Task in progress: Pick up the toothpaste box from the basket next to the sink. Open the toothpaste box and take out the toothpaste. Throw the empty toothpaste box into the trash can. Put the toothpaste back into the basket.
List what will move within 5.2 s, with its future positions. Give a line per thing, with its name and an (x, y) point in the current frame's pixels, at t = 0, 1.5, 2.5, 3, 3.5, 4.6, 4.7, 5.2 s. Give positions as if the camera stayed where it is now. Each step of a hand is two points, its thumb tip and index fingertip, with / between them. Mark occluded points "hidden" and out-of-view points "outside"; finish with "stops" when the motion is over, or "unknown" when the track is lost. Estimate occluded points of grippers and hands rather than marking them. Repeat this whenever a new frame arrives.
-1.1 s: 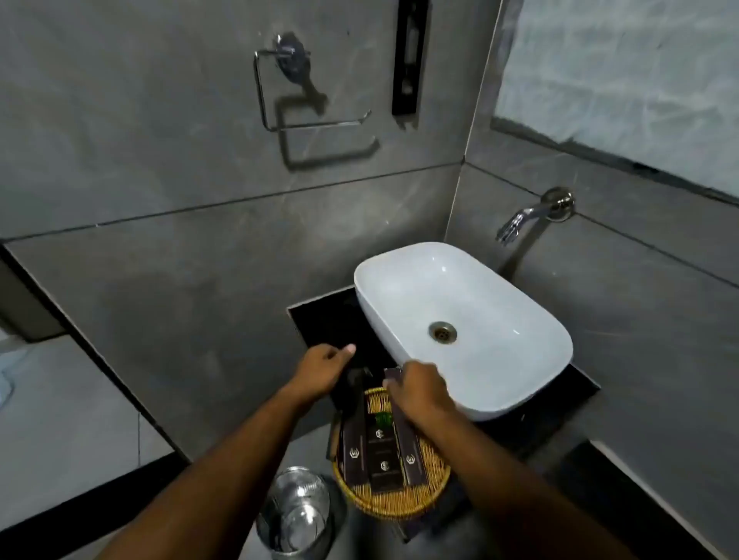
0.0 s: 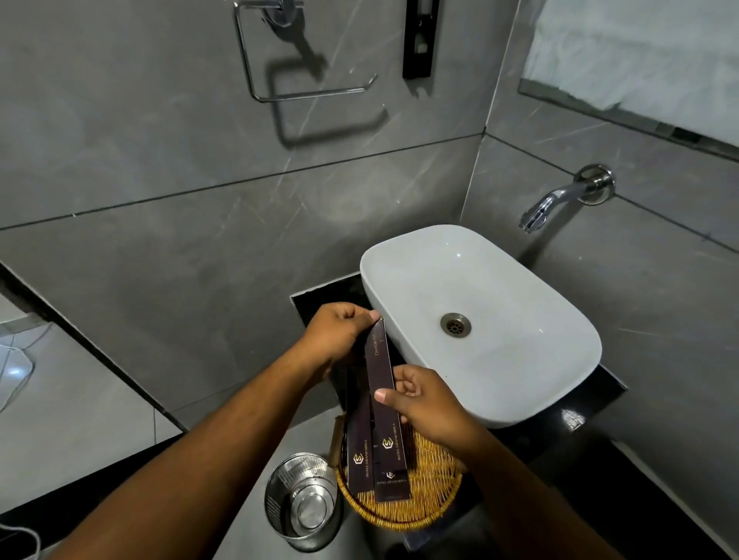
long dark brown toothpaste box: (385, 396) (375, 362) (363, 316) (336, 305) (286, 361) hidden hidden hidden
small toothpaste tube: hidden hidden (422, 367) (416, 354) (406, 370) (385, 413) (399, 404) (447, 441)
white toothbrush: hidden hidden hidden hidden (378, 352) (363, 410) (383, 404) (412, 443)
left hand: (378, 312)/(376, 328) (385, 391)/(371, 351) (364, 323)/(367, 318) (341, 303)/(350, 299) (285, 383)/(275, 364) (343, 395)/(350, 381) (382, 410)/(393, 399) (409, 435)/(409, 441)
right hand: (377, 391)/(372, 380) (406, 318)/(396, 326) (423, 340)/(402, 352) (414, 338)/(409, 345) (413, 362)/(411, 360) (386, 398)/(382, 395) (402, 396)/(395, 395) (429, 438)/(434, 419)

